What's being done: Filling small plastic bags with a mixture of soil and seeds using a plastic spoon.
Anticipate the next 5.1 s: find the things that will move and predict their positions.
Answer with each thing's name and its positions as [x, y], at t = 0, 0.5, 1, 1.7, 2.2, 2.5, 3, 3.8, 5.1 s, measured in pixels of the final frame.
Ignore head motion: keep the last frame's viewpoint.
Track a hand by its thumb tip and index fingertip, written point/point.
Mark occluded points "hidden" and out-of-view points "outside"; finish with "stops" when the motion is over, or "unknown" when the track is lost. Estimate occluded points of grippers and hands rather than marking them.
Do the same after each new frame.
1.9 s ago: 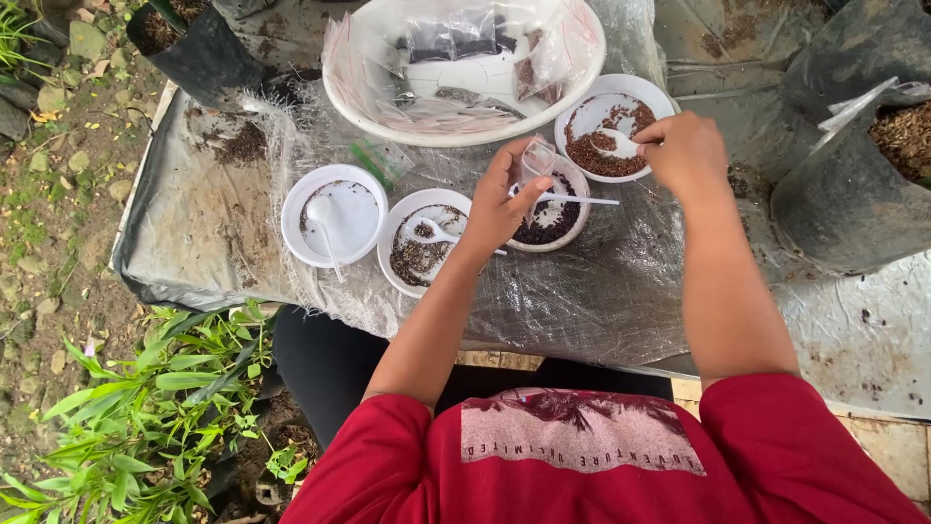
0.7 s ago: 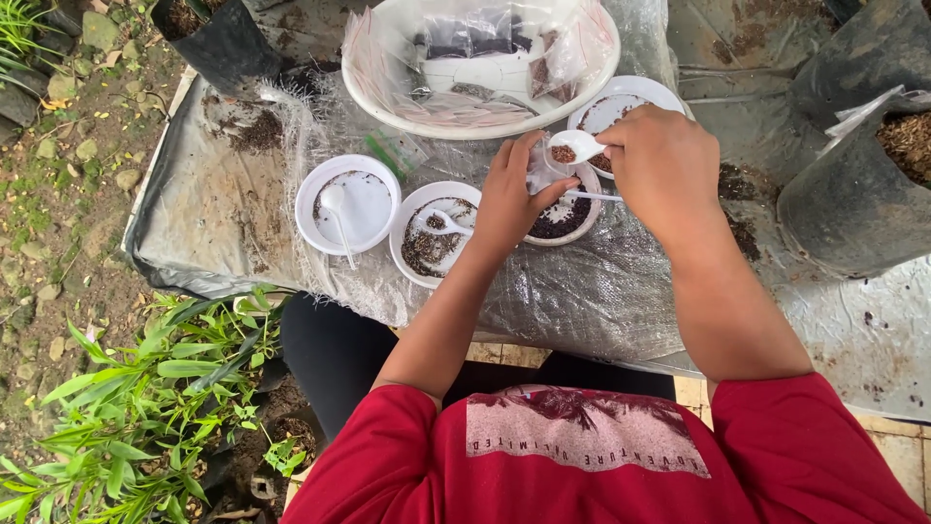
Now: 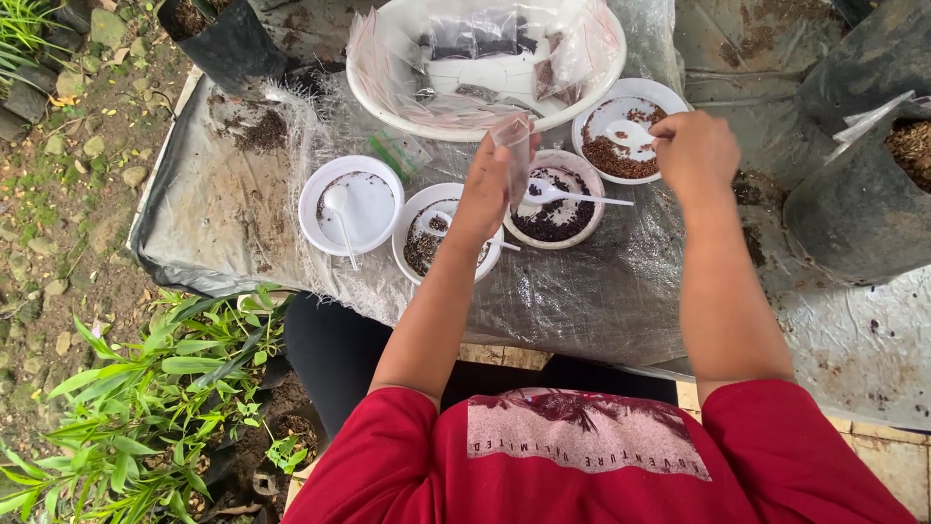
small clear zip bag: [514, 157] [525, 147] [528, 143] [523, 158] [525, 140] [568, 47] [569, 66] [569, 66] hidden
small clear zip bag: hidden hidden hidden hidden hidden hidden hidden [585, 28] [471, 189]
left hand: [502, 147]/[523, 123] [511, 153]/[523, 127] [526, 166]/[518, 142] [523, 165]/[523, 156] [499, 158]/[488, 132] [473, 163]/[463, 132] [462, 169]/[458, 144] [469, 175]/[463, 144] [498, 191]/[458, 140]
right hand: [662, 143]/[651, 137] [531, 162]/[538, 156] [527, 171]/[534, 153] [532, 173]/[533, 165] [541, 113]/[540, 114] [590, 38]/[590, 17] [655, 34]/[634, 27] [595, 18]/[590, 22] [478, 177]/[462, 173]

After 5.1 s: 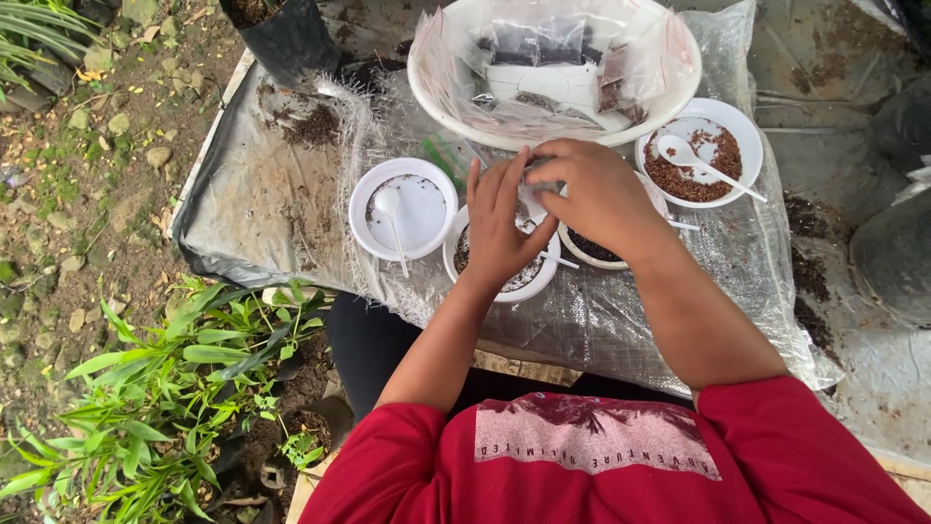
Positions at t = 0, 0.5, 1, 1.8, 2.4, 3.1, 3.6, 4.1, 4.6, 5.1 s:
white plastic spoon: [706, 167] [684, 158] [706, 148] [710, 152] [673, 153] [695, 163] [715, 172] stops
small clear zip bag: [532, 201] [557, 186] [612, 191] [630, 177] [629, 176] [608, 175] [618, 137] [621, 149] [631, 177] [638, 160]
left hand: [557, 205]/[525, 151] [573, 205]/[547, 149] [621, 205]/[602, 148] [648, 194]/[614, 139] [649, 189]/[612, 137] [590, 165]/[613, 131] [599, 158]/[600, 143] [606, 164]/[590, 130] [604, 186]/[607, 183] [594, 181]/[597, 176]
right hand: [543, 190]/[526, 184] [659, 133]/[661, 128] [707, 154]/[706, 142] [715, 158]/[711, 148] [688, 162]/[678, 146] [667, 164]/[673, 145] [621, 154]/[629, 140] [609, 183]/[616, 161] [618, 192]/[617, 171] [640, 152]/[632, 120]

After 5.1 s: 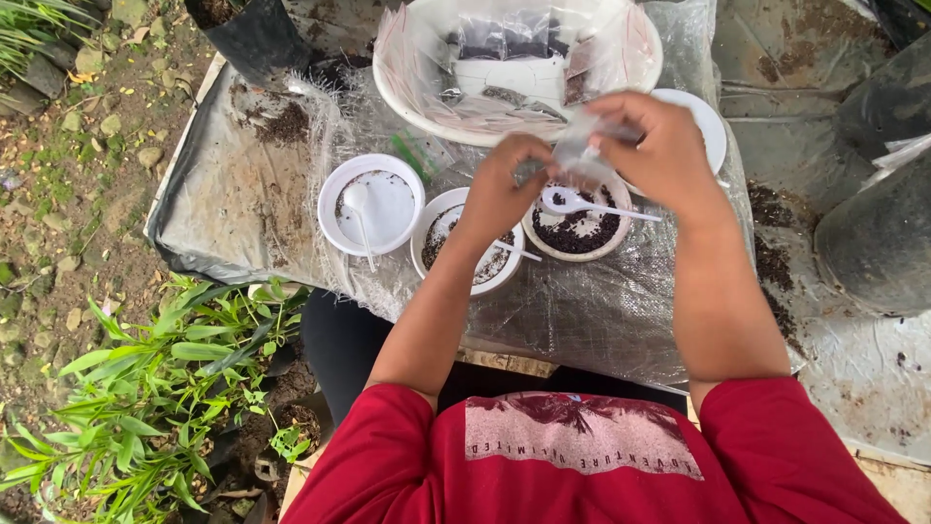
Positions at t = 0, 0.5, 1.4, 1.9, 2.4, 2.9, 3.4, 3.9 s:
small clear zip bag: [585, 151] [607, 64] [600, 64] hidden hidden hidden hidden hidden
small clear zip bag: hidden hidden hidden [545, 118] [549, 88] [473, 184] [472, 194] [487, 205]
left hand: [552, 174]/[552, 168] [481, 150]/[483, 133] [431, 162]/[450, 144] [431, 164]/[451, 151] [425, 170]/[444, 158] [513, 200]/[454, 146] [508, 211]/[453, 148] [520, 222]/[487, 163]
right hand: [593, 143]/[584, 111] [620, 65]/[628, 26] [532, 127]/[524, 123] [534, 141]/[535, 128] [542, 106]/[536, 101] [472, 168]/[473, 163] [480, 169]/[472, 159] [508, 196]/[487, 188]

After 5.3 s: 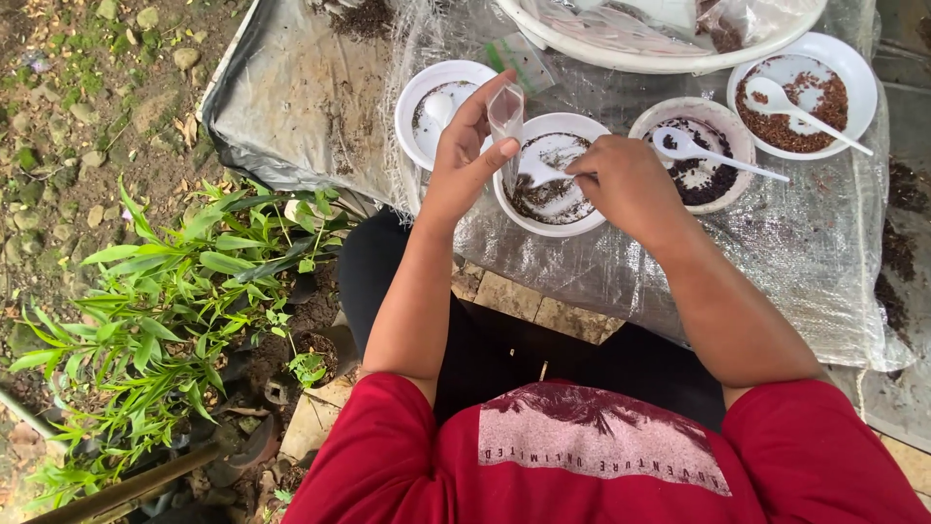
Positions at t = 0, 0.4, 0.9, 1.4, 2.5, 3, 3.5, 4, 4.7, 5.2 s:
white plastic spoon: [560, 175] [577, 190] [643, 102] [639, 93] [593, 165] stops
small clear zip bag: [506, 131] [511, 123] [542, 120] [564, 126] [514, 104] [533, 118] [577, 104] outside [637, 10] hidden
left hand: [515, 139]/[508, 74] [523, 131]/[514, 69] [565, 147]/[546, 79] [599, 139]/[564, 74] [483, 97]/[522, 43] [499, 97]/[560, 59] [565, 115]/[565, 107] [545, 96]/[551, 86] [534, 98]/[542, 88] [534, 97]/[541, 87]
right hand: [576, 179]/[563, 171] [597, 193]/[583, 192] [678, 106]/[664, 98] [663, 105]/[649, 93] [614, 163]/[594, 160] [555, 139]/[553, 126] [586, 108]/[588, 98] outside outside/[656, 21] [599, 45]/[597, 41]

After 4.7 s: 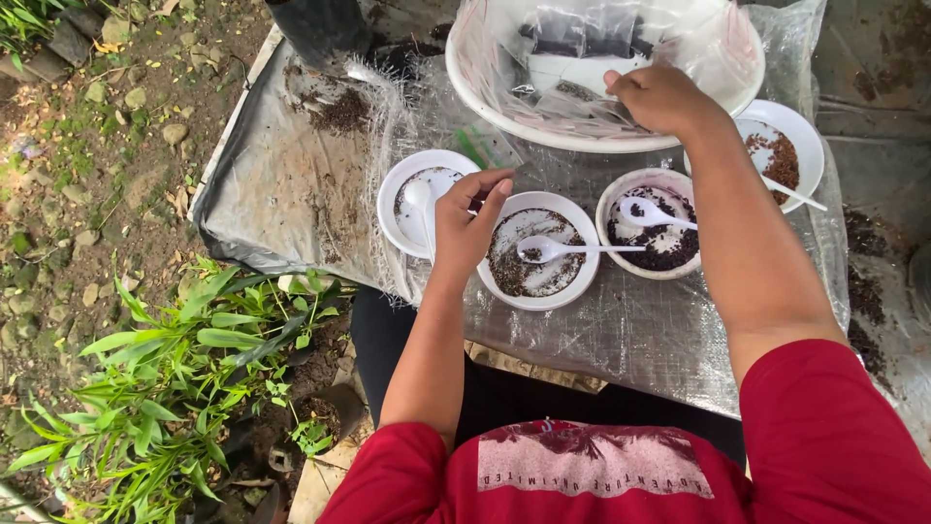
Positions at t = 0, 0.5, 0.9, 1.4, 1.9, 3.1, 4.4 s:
white plastic spoon: [575, 249] [575, 249] [575, 249] [575, 249] [575, 249] [575, 249] [555, 215]
small clear zip bag: hidden hidden [558, 101] [505, 202] [513, 209] [533, 247] [463, 222]
left hand: [505, 185]/[512, 173] [504, 186]/[511, 173] [494, 188]/[502, 177] [515, 206]/[494, 156] [523, 205]/[506, 167] [534, 261]/[554, 197] [444, 235]/[472, 173]
right hand: [607, 74]/[613, 93] [562, 122]/[560, 118] [560, 111]/[560, 114] [527, 193]/[522, 189] [527, 205]/[522, 194] [539, 242]/[533, 237] [557, 218]/[555, 211]

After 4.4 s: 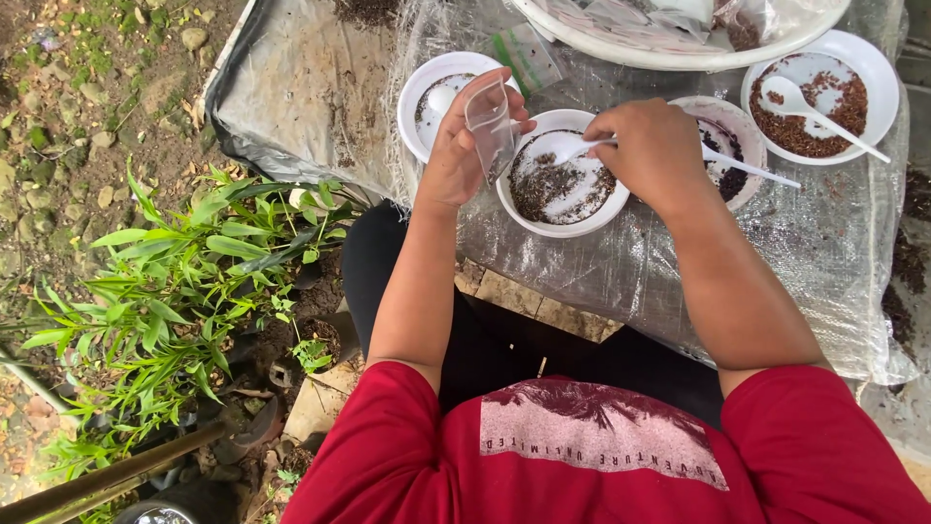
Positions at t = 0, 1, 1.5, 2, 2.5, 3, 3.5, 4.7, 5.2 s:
white plastic spoon: [588, 144] [605, 164] [623, 100] [616, 131] [592, 168] stops
small clear zip bag: [490, 128] [521, 133] [544, 127] [530, 115] [547, 107] [578, 107] [580, 118] outside hidden
left hand: [468, 136]/[506, 75] [526, 141]/[536, 96] [581, 150]/[542, 87] [525, 112]/[530, 72] [517, 106]/[565, 73] [563, 134]/[563, 102] [556, 150]/[551, 109] [572, 119]/[574, 89] [563, 116]/[565, 87]
right hand: [588, 148]/[588, 141] [609, 169]/[604, 161] [634, 103]/[628, 91] [623, 135]/[616, 128] [571, 133]/[569, 118] [562, 142]/[569, 116] [580, 119]/[587, 107] outside [596, 20]/[604, 15]

